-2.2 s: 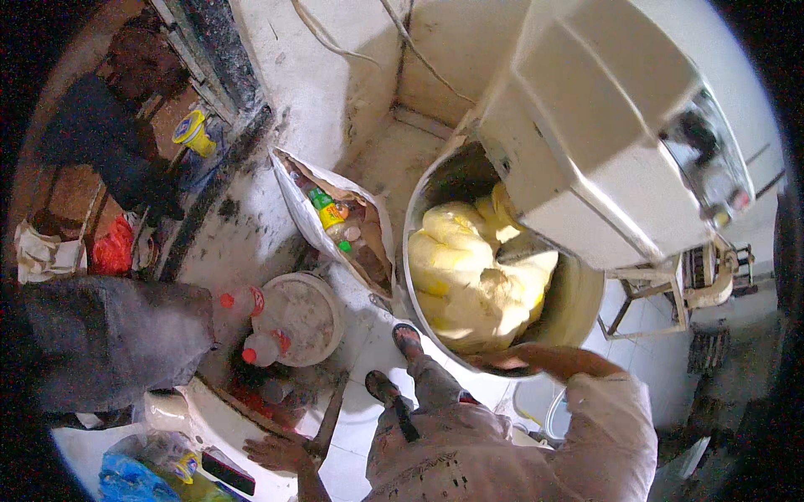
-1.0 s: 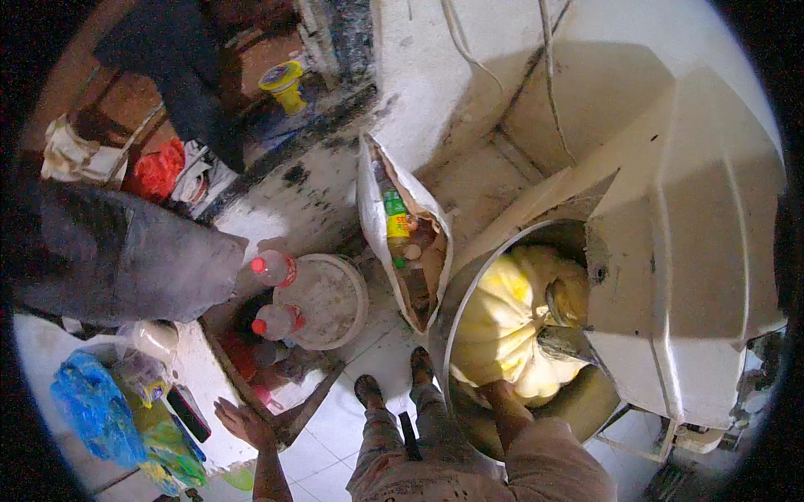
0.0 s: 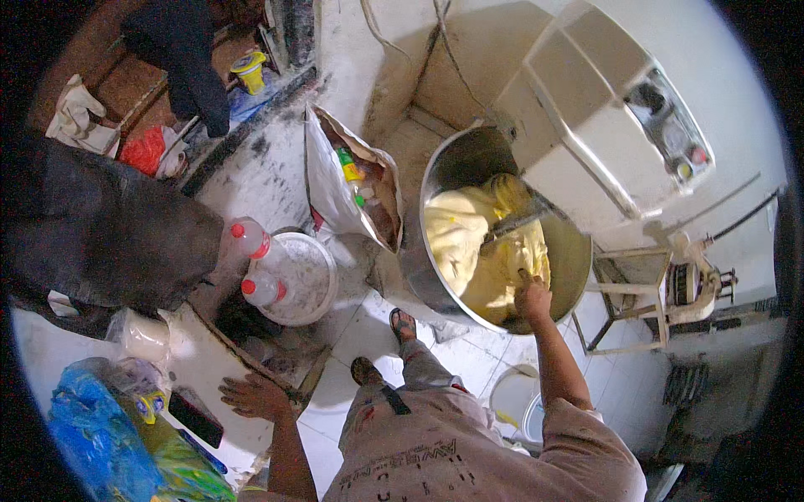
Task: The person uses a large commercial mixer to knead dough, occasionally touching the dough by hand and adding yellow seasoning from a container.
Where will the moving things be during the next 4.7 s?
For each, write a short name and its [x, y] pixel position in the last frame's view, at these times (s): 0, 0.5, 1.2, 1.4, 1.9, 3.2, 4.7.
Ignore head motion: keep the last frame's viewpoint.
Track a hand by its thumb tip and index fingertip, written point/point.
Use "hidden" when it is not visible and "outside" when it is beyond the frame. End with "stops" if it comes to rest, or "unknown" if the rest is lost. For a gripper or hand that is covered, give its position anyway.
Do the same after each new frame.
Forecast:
left hand: [248, 376]/[225, 379] [243, 385]/[221, 384] [242, 394]/[222, 391] [241, 388]/[220, 389] [247, 377]/[224, 380] [243, 390]/[223, 390] [242, 388]/[221, 388]
right hand: [517, 288]/[518, 276] [418, 247]/[416, 236] [460, 328]/[461, 325] [487, 318]/[486, 312] [510, 302]/[520, 286] [487, 317]/[494, 311] [410, 265]/[415, 259]

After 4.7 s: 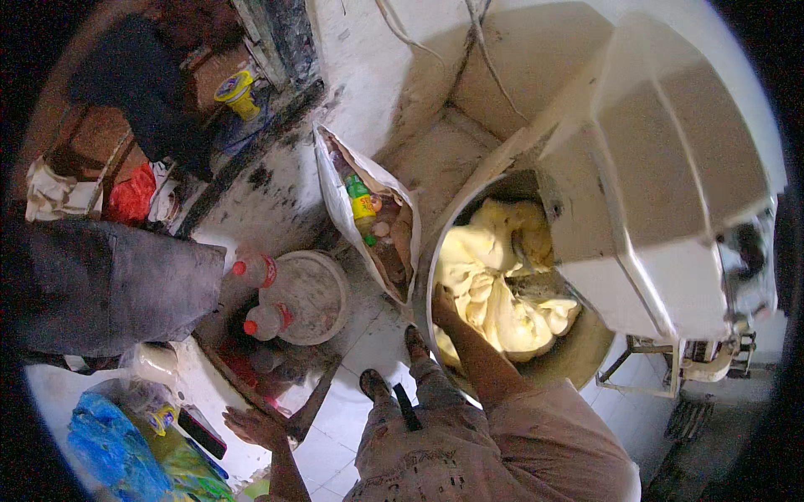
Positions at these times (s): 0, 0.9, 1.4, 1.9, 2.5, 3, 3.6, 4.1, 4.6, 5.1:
large mass of pale yellow dough: [502, 281] [503, 288] [507, 282] [501, 300] [495, 287] [499, 291] [505, 280] [503, 300] [507, 292] [519, 282]
right hand: [424, 302]/[431, 295] [505, 344]/[510, 342] [531, 332]/[538, 327] [508, 340]/[514, 327] [421, 322]/[425, 312] [488, 367]/[492, 361] [528, 324]/[532, 322] [526, 346]/[529, 339] [437, 300]/[438, 286] [456, 351]/[459, 337]

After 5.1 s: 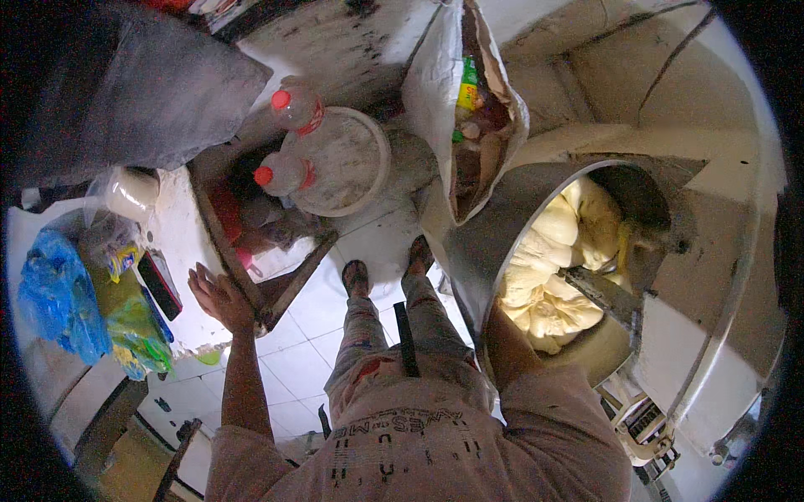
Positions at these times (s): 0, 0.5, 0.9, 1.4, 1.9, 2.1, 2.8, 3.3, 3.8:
large mass of pale yellow dough: [558, 261] [565, 265] [566, 271] [551, 281] [544, 259] [535, 261] [545, 246] [553, 275] [566, 271]
left hand: [218, 276]/[198, 264] [228, 266]/[203, 258] [237, 262]/[206, 252] [233, 259]/[207, 251] [222, 273]/[201, 261] [218, 273]/[199, 261] [227, 265]/[205, 254] [236, 253]/[211, 245] [229, 261]/[205, 253]
right hand: [464, 291]/[473, 278] [522, 334]/[539, 321] [532, 343]/[551, 343] [525, 293]/[533, 273] [467, 259]/[468, 264] [460, 290]/[464, 295] [529, 297]/[540, 296] [544, 329]/[550, 327] [509, 285]/[517, 267]

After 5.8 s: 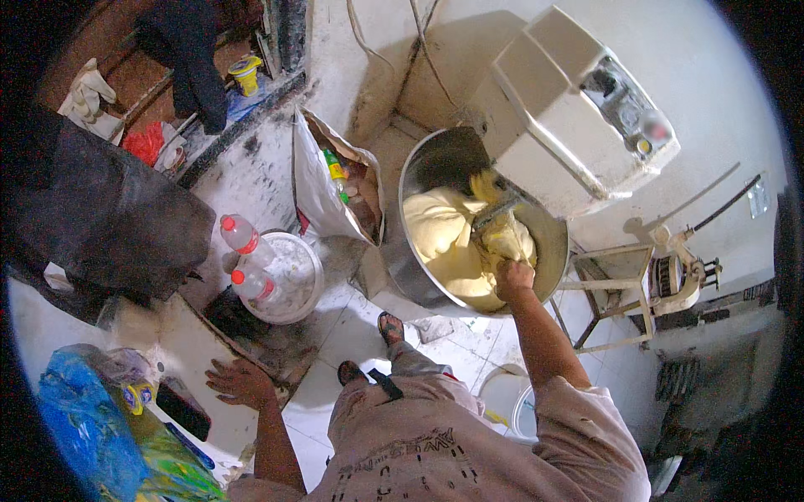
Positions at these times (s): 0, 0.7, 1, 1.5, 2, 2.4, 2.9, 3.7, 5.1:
right hand: [498, 281]/[501, 267] [404, 269]/[412, 252] [418, 312]/[422, 300] [467, 290]/[471, 286] [495, 268]/[498, 261] [510, 254]/[512, 243] [408, 275]/[409, 270] [478, 299]/[482, 291] [490, 275]/[489, 266]

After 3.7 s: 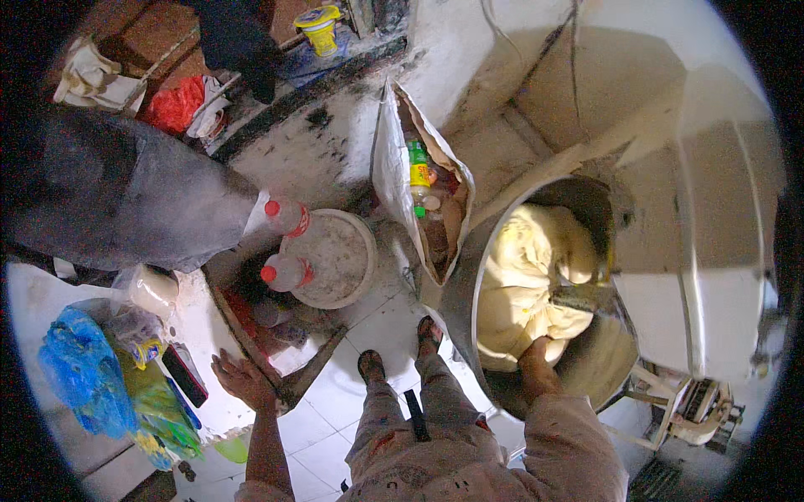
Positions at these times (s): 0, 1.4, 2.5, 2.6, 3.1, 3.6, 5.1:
large mass of pale yellow dough: [530, 284] [544, 345] [536, 293] [535, 294] [526, 285] [520, 303] [537, 296]
right hand: [523, 350]/[531, 342] [540, 391]/[544, 381] [485, 281]/[504, 247] [489, 271]/[506, 236] [479, 274]/[487, 254] [461, 321]/[464, 317] [470, 263]/[485, 235]

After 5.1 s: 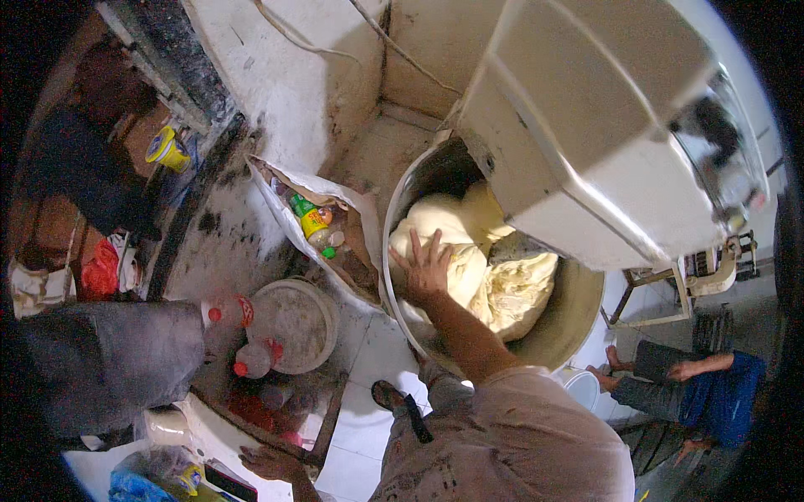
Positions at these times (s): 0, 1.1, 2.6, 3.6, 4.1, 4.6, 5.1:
large mass of pale yellow dough: [472, 266] [462, 270] [477, 283] stops
left hand: [256, 446]/[240, 451] [259, 444]/[241, 448] [257, 437]/[239, 441] [255, 431]/[237, 436] stops
right hand: [397, 271]/[394, 241] [441, 327]/[445, 321] [434, 347]/[430, 332] [416, 422]/[407, 411] [432, 429]/[420, 421] [435, 435]/[422, 427] [488, 385]/[490, 379]

